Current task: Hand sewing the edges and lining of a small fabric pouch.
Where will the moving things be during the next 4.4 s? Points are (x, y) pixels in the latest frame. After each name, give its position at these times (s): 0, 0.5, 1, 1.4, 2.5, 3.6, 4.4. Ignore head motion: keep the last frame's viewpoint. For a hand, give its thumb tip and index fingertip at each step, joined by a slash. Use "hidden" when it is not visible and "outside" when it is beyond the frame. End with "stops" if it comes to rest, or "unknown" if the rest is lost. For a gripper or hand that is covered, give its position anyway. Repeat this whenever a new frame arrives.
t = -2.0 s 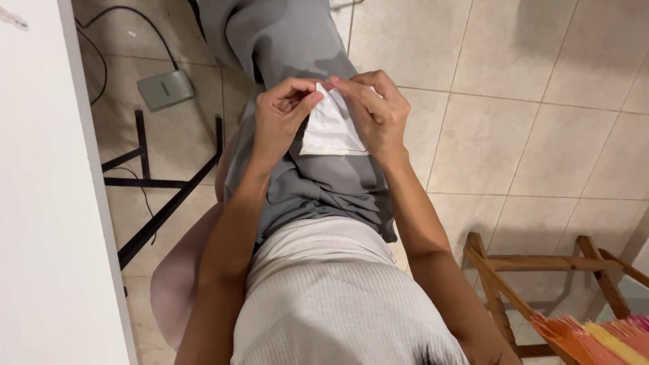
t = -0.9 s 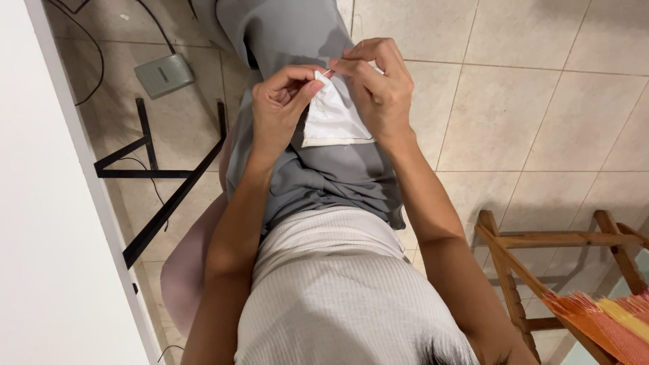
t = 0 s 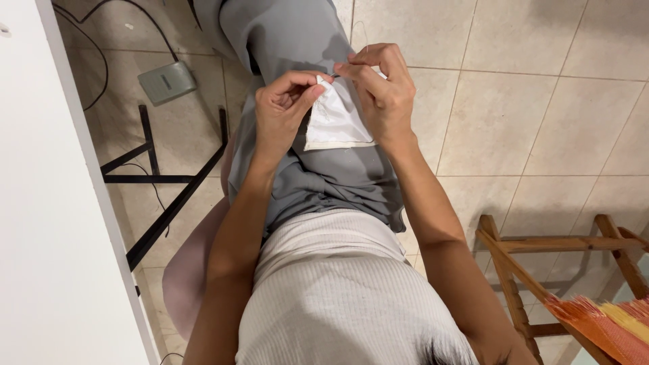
small white fabric pouch: (350, 113) (350, 115) (364, 100) (358, 105) (349, 111) (358, 110) (352, 110)
right hand: (350, 61)/(340, 66) (336, 75)/(328, 72) (297, 121)/(297, 123) (268, 244)/(267, 241) (343, 63)/(335, 68) (346, 228)/(318, 223) (366, 86)/(353, 81)

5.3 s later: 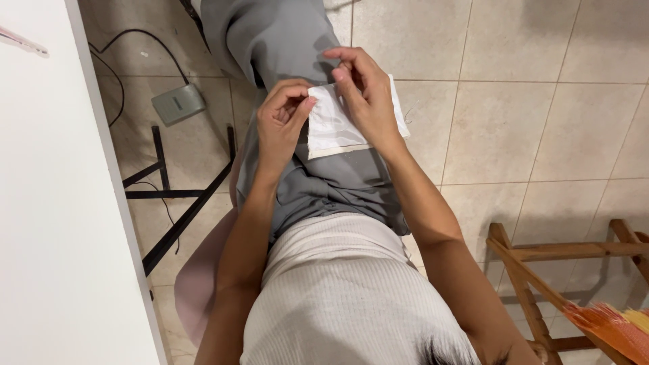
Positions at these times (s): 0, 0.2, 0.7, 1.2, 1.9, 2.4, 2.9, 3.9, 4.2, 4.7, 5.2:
small white fabric pouch: (348, 119) (348, 119) (347, 121) (346, 122) (362, 116) (358, 117) (347, 124) (361, 123) (357, 116) stops
sewing needle with white thread: hidden hidden (323, 87) (308, 116) (284, 160) hidden hidden hidden hidden (467, 127) (380, 115)
right hand: (335, 71)/(327, 59) (341, 78)/(338, 80) (336, 80)/(325, 83) (330, 81)/(321, 89) (297, 134)/(286, 136) (478, 136)/(484, 147) (338, 84)/(330, 87) (314, 103)/(309, 107) (319, 163)/(308, 166) (470, 122)/(465, 119) (317, 88)/(314, 83)

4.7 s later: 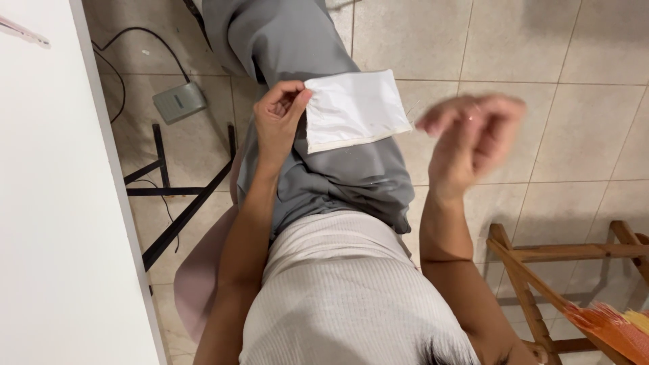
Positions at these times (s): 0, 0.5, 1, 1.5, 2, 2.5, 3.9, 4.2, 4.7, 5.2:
sewing needle with white thread: (469, 119) (380, 108) (315, 101) (310, 89) (309, 71) (304, 72) (300, 76) (300, 78) (301, 82) (301, 86)
left hand: (311, 89)/(309, 87) (308, 94)/(306, 89) (295, 84)/(296, 79) (305, 87)/(310, 82) (301, 82)/(303, 85) (295, 81)/(299, 83) (297, 83)/(299, 80) (295, 80)/(296, 79) (296, 81)/(298, 83) (299, 84)/(299, 86)
right hand: (473, 114)/(467, 111) (315, 81)/(312, 76) (312, 84)/(320, 97) (317, 90)/(314, 88) (323, 66)/(320, 52) (319, 60)/(313, 68) (319, 101)/(322, 103) (403, 103)/(406, 100) (320, 93)/(324, 75) (318, 88)/(319, 88)

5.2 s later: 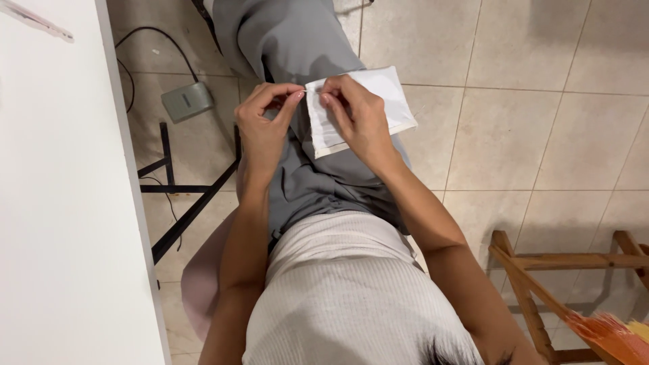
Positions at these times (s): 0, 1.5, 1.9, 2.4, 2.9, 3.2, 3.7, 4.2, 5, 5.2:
small white fabric pouch: (359, 111) (361, 109) (357, 110) (356, 109) (345, 112) (344, 113) (346, 115) (345, 113) (343, 116) (346, 119)
sewing needle with white thread: (305, 91) hidden (310, 93) (309, 90) hidden hidden hidden (302, 71) (302, 87) (303, 91)
left hand: (303, 89)/(303, 91) (302, 95)/(300, 98) (304, 91)/(304, 88) (307, 89)/(308, 86) (290, 76)/(295, 81) (290, 72)/(295, 81) (299, 76)/(301, 83) (293, 71)/(298, 75) (296, 78)/(301, 83) (299, 79)/(302, 82)
right hand: (322, 94)/(322, 94) (320, 98)/(316, 95) (317, 98)/(314, 95) (313, 98)/(311, 95) (374, 63)/(371, 65) (422, 56)/(423, 59) (316, 57)/(317, 58) (322, 52)/(314, 56) (316, 61)/(312, 68) (305, 81)/(303, 74)

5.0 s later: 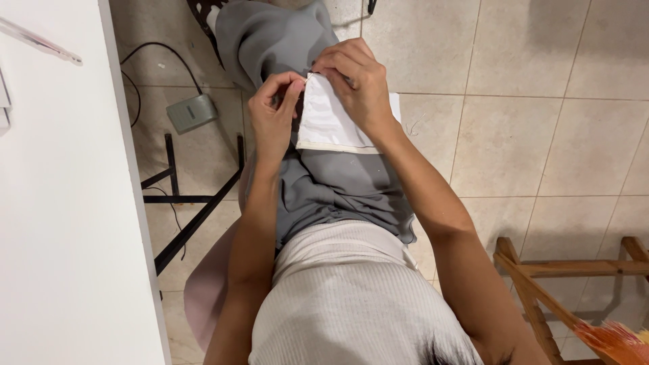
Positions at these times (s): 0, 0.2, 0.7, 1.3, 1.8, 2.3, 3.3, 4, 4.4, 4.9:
small white fabric pouch: (345, 118) (348, 121) (355, 125) (351, 125) (350, 122) (351, 117) (360, 122) (358, 124) (294, 81) (319, 67)
left hand: (299, 80)/(304, 85) (302, 81)/(305, 84) (302, 84)/(306, 87) (301, 82)/(305, 83) (297, 81)/(301, 85) (298, 78)/(302, 86) (296, 92)/(297, 102) (304, 90)/(300, 102) (202, 82)/(205, 94) (249, 94)/(251, 107)
right hand: (318, 63)/(314, 71) (308, 83)/(306, 76) (307, 92)/(308, 93) (306, 96)/(300, 98) (306, 95)/(304, 99) (388, 71)/(391, 77) (356, 86)/(354, 87) (330, 75)/(331, 88) (428, 29)/(420, 46) (346, 20)/(366, 42)

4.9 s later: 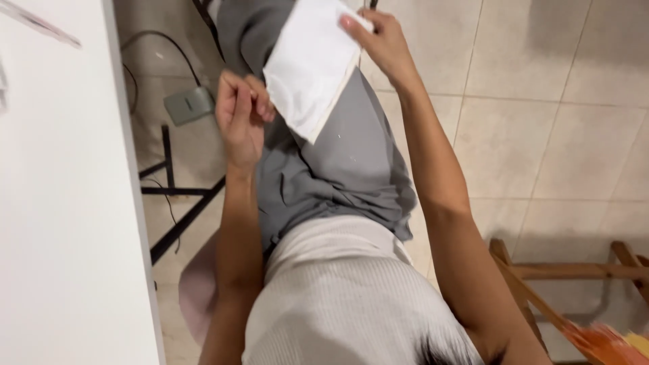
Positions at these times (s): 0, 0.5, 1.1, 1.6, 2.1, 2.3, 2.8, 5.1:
small white fabric pouch: (315, 63) (355, 111) (351, 117) (359, 147) (372, 135) (363, 131) (365, 124) (363, 83)
sewing needle with white thread: hidden (265, 90) (304, 198) hidden hidden hidden hidden hidden
large gold-handled scissors: hidden hidden hidden hidden hidden (415, 78) (368, 168) hidden
left hand: (246, 88)/(248, 101) (233, 72)/(246, 81) (310, 107)/(308, 100) (314, 140)/(311, 126) (315, 114)/(318, 112) (312, 115)/(314, 112) (308, 107)/(309, 107) (232, 134)/(231, 128)
right hand: (341, 16)/(361, 39) (417, 115)/(416, 117) (323, 212)/(322, 207) unknown

